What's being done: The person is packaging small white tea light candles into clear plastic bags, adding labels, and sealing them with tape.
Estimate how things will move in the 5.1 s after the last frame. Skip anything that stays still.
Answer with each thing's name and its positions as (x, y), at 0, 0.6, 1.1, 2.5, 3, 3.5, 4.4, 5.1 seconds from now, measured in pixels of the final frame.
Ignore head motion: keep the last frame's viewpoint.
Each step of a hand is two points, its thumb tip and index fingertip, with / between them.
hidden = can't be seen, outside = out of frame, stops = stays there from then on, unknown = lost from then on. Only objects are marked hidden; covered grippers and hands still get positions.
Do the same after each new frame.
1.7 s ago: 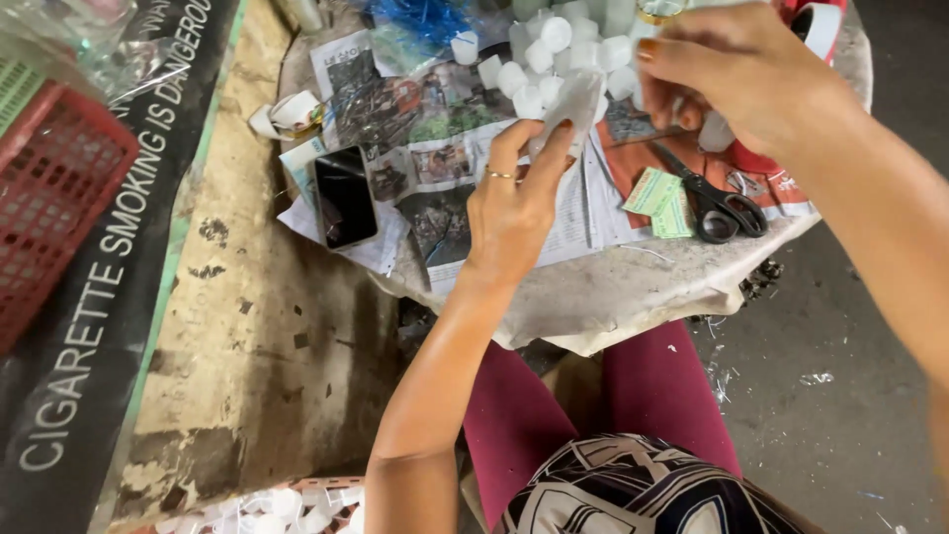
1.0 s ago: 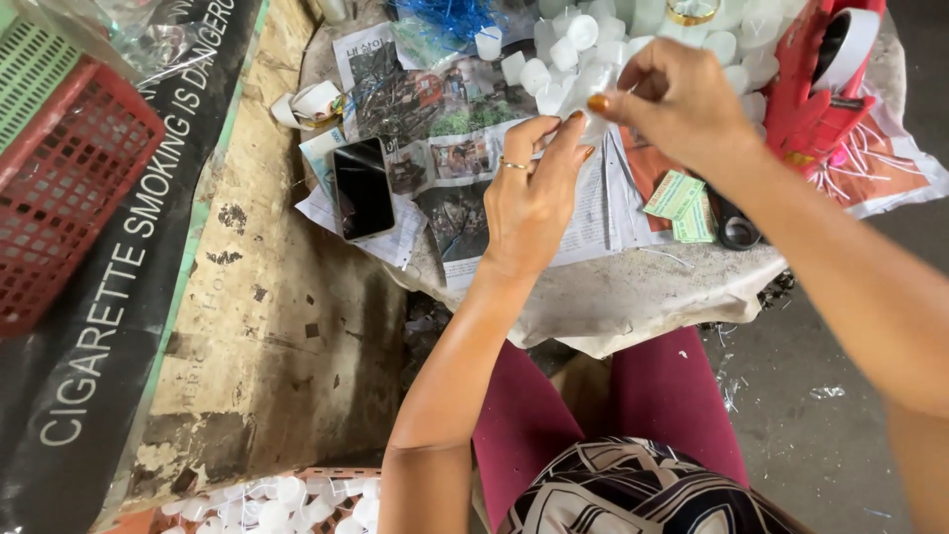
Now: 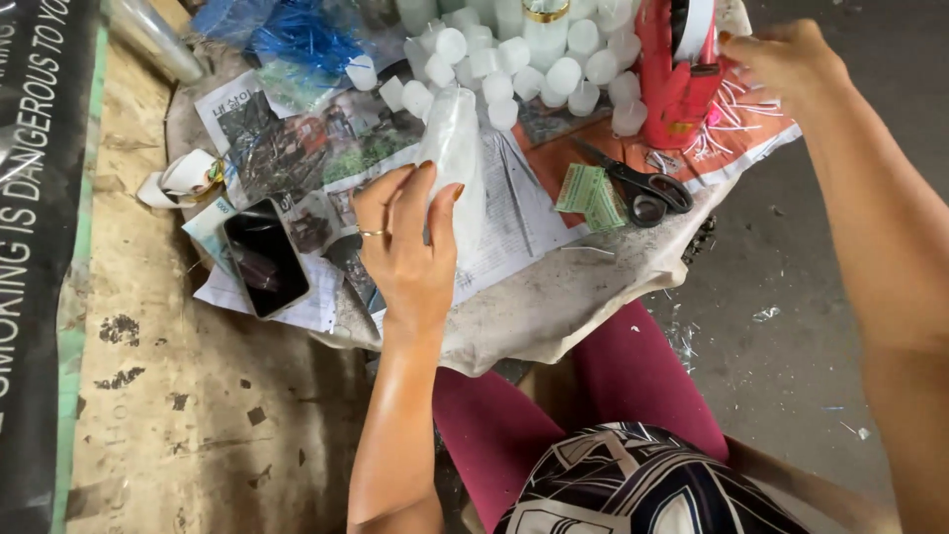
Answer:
clear plastic bag of white tea light candles: (454, 166) (454, 172) (455, 152) (425, 179) (458, 204) (462, 214) (470, 231) (497, 153)
left hand: (451, 183)/(434, 169) (455, 184)/(435, 171) (459, 192)/(447, 189) (410, 193)/(366, 167) (397, 257)/(370, 246) (417, 413)/(421, 414) (520, 426)/(503, 422) (504, 207)/(456, 129)
right hand: (721, 37)/(742, 61) (695, 117)/(697, 113) (457, 105)/(517, 155) (455, 193)/(447, 136) (448, 202)/(456, 178) unknown

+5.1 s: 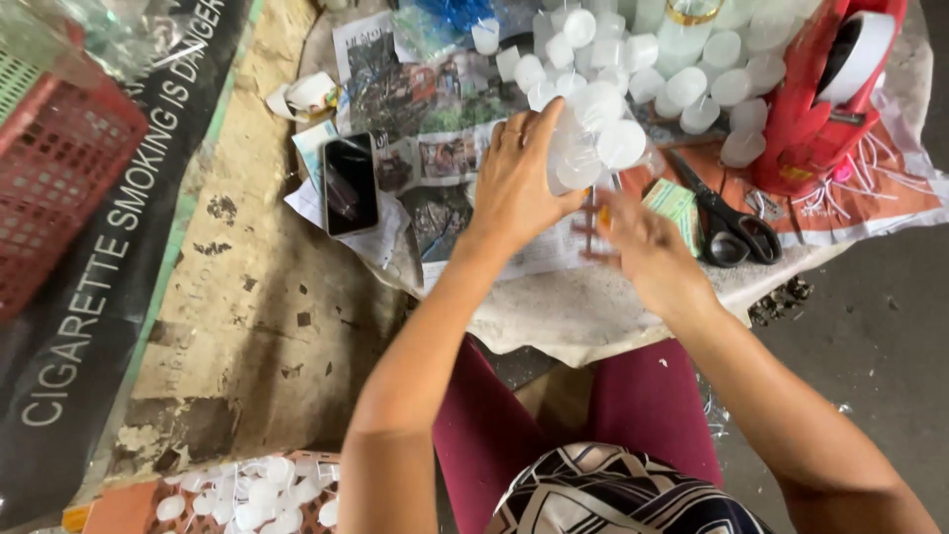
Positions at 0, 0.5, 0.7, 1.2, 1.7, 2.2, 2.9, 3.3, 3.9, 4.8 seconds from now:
clear plastic bag of white tea light candles: (590, 141) (567, 134) (578, 127) (580, 123) (585, 124) (587, 133) (578, 120) (577, 120) (572, 114) (583, 127)
left hand: (580, 197)/(558, 107) (581, 150)/(530, 46) (595, 126)/(567, 81) (579, 80)/(568, 62) (589, 83)/(573, 54) (599, 103)/(591, 63) (576, 106)/(569, 62) (578, 107)/(567, 62) (581, 139)/(559, 29) (605, 145)/(552, 125)
right hand: (591, 221)/(583, 194) (575, 121)/(569, 107) (623, 79)/(619, 57) (853, 97)/(858, 108) (830, 155)/(828, 166) (730, 26)/(739, 78) (611, 58)/(606, 76) (612, 26)/(582, 40) (546, 140)/(567, 86) (852, 88)/(862, 104)

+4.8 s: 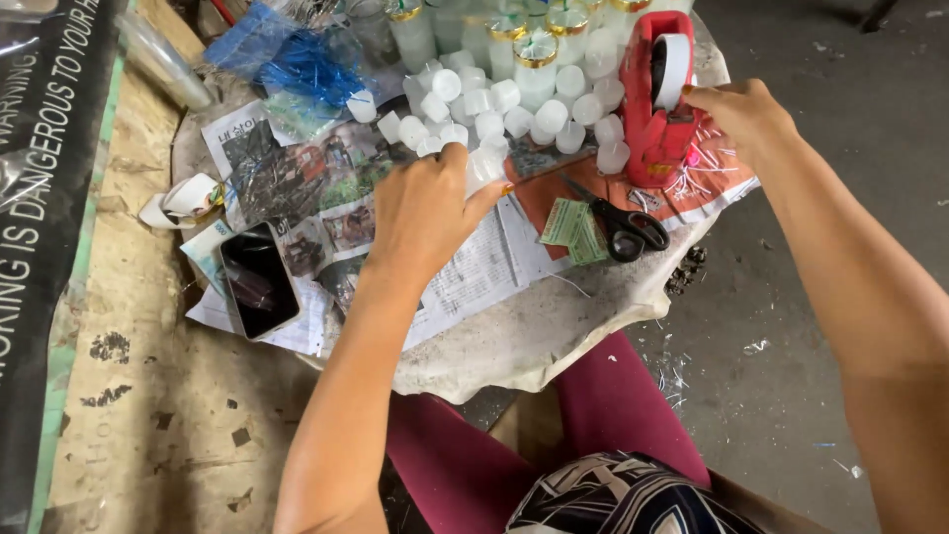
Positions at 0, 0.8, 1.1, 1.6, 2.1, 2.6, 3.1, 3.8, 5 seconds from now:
clear plastic bag of white tea light candles: (480, 175) (479, 162) (482, 169) (472, 177) (445, 186) (453, 181) (489, 262) stops
small green paper label: (565, 223) (565, 223) (565, 223) (565, 223) (565, 223) (565, 223) (565, 223) (484, 233) (487, 251)
left hand: (505, 186)/(452, 181) (511, 177)/(456, 170) (500, 182)/(455, 176) (494, 187)/(447, 177) (467, 183)/(422, 181) (470, 189)/(442, 179) (534, 322)/(515, 300) (456, 299)/(441, 281) (431, 313)/(420, 280)
right hand: (683, 94)/(694, 105) (648, 173)/(651, 175) (600, 142)/(591, 157) (482, 152)/(503, 161) (475, 154)/(475, 148) (474, 158)/(447, 151) (602, 199)/(591, 198) (501, 232)/(502, 238) (704, 95)/(708, 88)

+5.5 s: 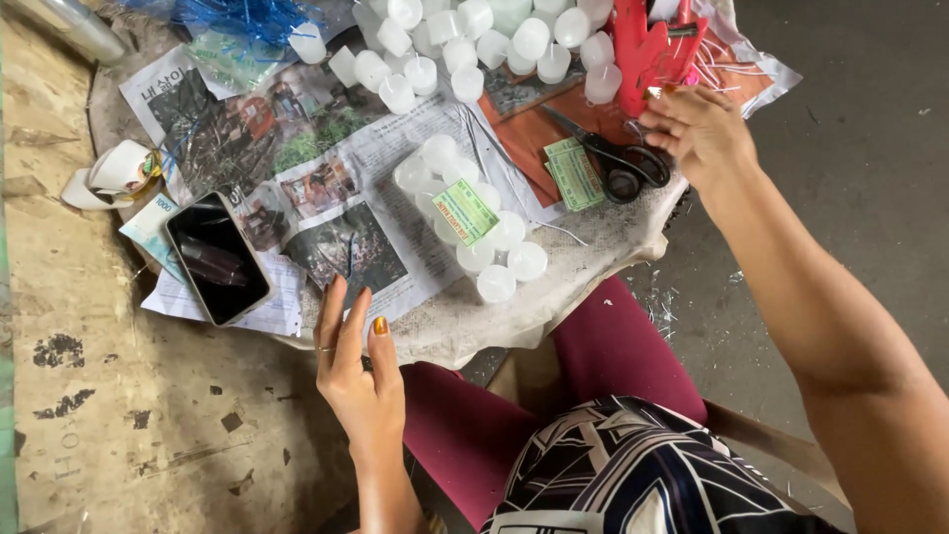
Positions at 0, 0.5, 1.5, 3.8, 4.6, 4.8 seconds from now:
left hand: (373, 323)/(367, 293) (496, 254)/(480, 227) (459, 134)/(454, 157) (351, 353)/(350, 351) (443, 297)/(445, 283) (537, 220)/(513, 208)
right hand: (662, 97)/(665, 96) (620, 113)/(636, 130) (535, 198)/(545, 211) outside (617, 129)/(611, 129) (597, 162)/(592, 169)

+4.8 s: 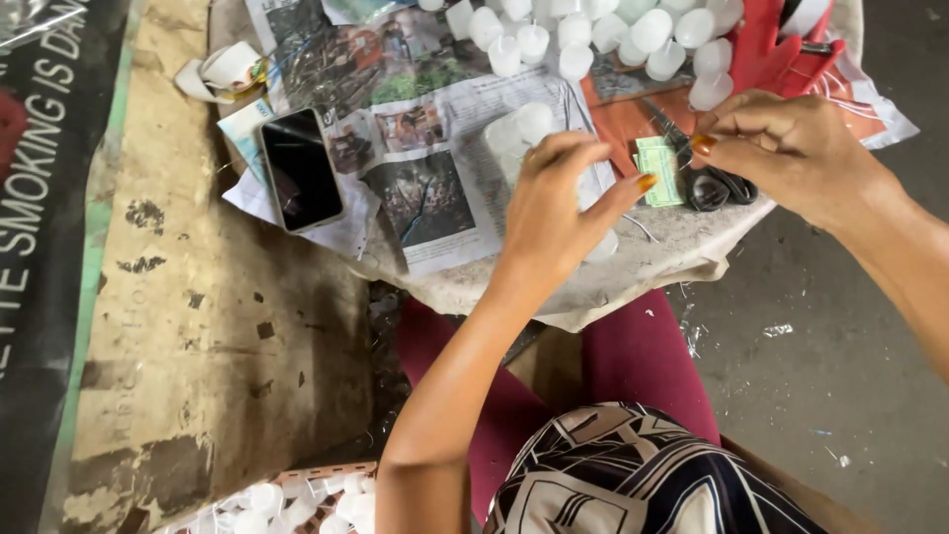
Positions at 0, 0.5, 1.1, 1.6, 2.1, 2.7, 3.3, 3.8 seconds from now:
left hand: (639, 184)/(611, 173) (635, 116)/(632, 138) (547, 121)/(531, 144) (517, 143)/(502, 154) (529, 153)/(519, 163) (533, 141)/(509, 129) (419, 280)/(417, 277) (529, 269)/(507, 232)
right hand: (704, 149)/(696, 156) (724, 149)/(673, 128) (591, 187)/(593, 205) (564, 206)/(571, 220) (559, 216)/(571, 233) (675, 212)/(674, 230) (836, 37)/(827, 56) (664, 139)/(655, 136)

